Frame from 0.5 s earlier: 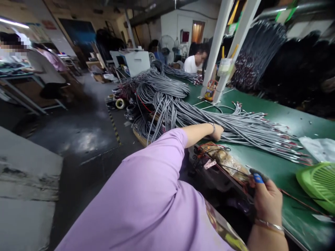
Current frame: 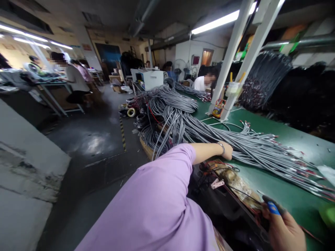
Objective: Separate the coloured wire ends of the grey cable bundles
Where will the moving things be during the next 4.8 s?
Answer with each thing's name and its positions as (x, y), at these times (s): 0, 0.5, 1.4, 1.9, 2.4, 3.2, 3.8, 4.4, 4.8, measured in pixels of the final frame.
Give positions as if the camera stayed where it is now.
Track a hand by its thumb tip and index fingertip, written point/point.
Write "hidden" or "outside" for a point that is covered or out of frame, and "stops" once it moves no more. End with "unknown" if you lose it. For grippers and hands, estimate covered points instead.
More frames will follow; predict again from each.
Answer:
bunch of grey cables with coloured wire ends: (234, 154) (237, 122) (207, 160) (203, 185) (192, 179) (196, 188) (196, 185) (196, 186) (193, 180)
left hand: (228, 159)/(227, 155) (237, 129)/(231, 129) (187, 163)/(188, 160) (192, 204)/(212, 195) (201, 193)/(198, 195) (202, 206)/(203, 198) (207, 200)/(200, 199) (209, 202)/(198, 197) (204, 190)/(196, 194)

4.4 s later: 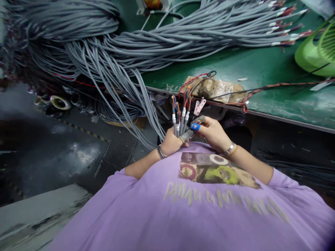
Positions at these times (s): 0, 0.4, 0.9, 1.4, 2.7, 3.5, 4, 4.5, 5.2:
bunch of grey cables with coloured wire ends: (180, 128) (173, 127) (172, 122) (175, 123) (175, 125) (179, 120) (181, 118) (183, 117) (178, 121)
left hand: (198, 134)/(188, 135) (189, 127)/(184, 134) (189, 122)/(184, 130) (191, 124)/(186, 129) (190, 127)/(186, 132) (194, 127)/(189, 128) (195, 125)/(191, 127) (196, 124)/(192, 126) (194, 126)/(189, 129)
right hand: (189, 126)/(194, 126) (188, 127)/(192, 128) (191, 132)/(192, 132) (189, 126)/(193, 126) (188, 125)/(193, 126) (209, 95)/(199, 111) (205, 94)/(196, 107) (205, 93)/(195, 108) (200, 101)/(197, 109)

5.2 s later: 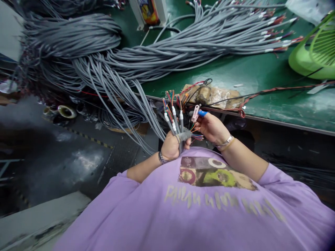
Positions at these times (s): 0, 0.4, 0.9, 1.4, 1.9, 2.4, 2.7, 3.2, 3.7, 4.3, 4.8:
bunch of grey cables with coloured wire ends: (177, 128) (177, 125) (179, 125) (175, 128) (177, 126) (178, 126) (178, 126) (173, 128) (176, 127) (175, 128) (183, 134)
left hand: (192, 132)/(188, 135) (192, 129)/(188, 132) (193, 130)/(189, 133) (191, 133)/(187, 136) (192, 128)/(188, 133) (193, 128)/(189, 134) (193, 127)/(189, 133) (189, 129)/(185, 134) (191, 125)/(187, 131) (190, 128)/(188, 135) (198, 138)/(191, 144)
right hand: (198, 108)/(195, 115) (203, 102)/(195, 115) (202, 101)/(194, 111) (205, 101)/(193, 113) (204, 100)/(192, 112) (203, 100)/(193, 111) (203, 99)/(194, 110) (203, 102)/(194, 112) (204, 103)/(195, 113) (205, 104)/(194, 118) (190, 134)/(193, 133)

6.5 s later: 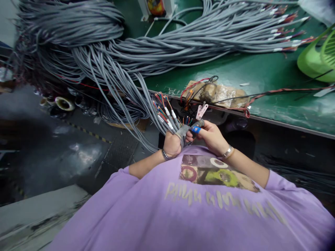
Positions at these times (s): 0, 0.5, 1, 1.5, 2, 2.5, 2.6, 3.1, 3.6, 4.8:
bunch of grey cables with coloured wire ends: (173, 125) (174, 126) (174, 125) (173, 126) (174, 126) (175, 124) (179, 123) stops
left hand: (189, 124)/(187, 134) (190, 124)/(188, 132) (189, 123)/(186, 131) (189, 124)/(186, 131) (190, 125)/(188, 134) (192, 126)/(189, 131) (196, 126)/(192, 130) (199, 124)/(194, 130) (199, 125)/(195, 131) (198, 122)/(195, 131)
right hand: (192, 128)/(196, 130) (190, 123)/(195, 126) (190, 126)/(193, 125) (191, 131)/(194, 132) (190, 126)/(194, 128) (204, 117)/(203, 122) (210, 102)/(200, 114) (211, 96)/(196, 109) (212, 96)/(195, 111) (208, 97)/(193, 110)

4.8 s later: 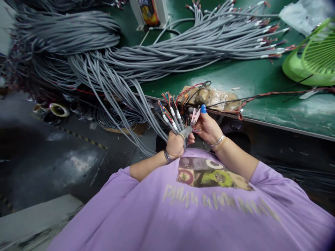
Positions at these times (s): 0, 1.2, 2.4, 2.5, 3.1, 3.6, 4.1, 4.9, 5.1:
right hand: (201, 101)/(188, 114) (201, 103)/(193, 112) (201, 104)/(193, 115) (200, 105)/(197, 116) (202, 102)/(192, 111) (195, 127)/(193, 130) (193, 126)/(194, 129) (191, 128)/(194, 129) (190, 129)/(193, 130)

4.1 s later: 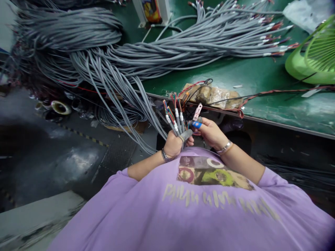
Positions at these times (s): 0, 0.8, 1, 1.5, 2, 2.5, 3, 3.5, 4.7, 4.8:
left hand: (193, 129)/(190, 137) (189, 125)/(188, 133) (189, 126)/(187, 133) (189, 126)/(186, 133) (190, 126)/(186, 133) (190, 126)/(187, 134) (191, 128)/(188, 132) (193, 125)/(190, 130) stops
right hand: (194, 124)/(195, 126) (192, 125)/(195, 126) (192, 126)/(194, 128) (190, 124)/(195, 128) (194, 123)/(192, 122) (189, 123)/(196, 121) (201, 105)/(199, 117) (205, 98)/(193, 111) (203, 103)/(196, 113) (205, 103)/(197, 113)

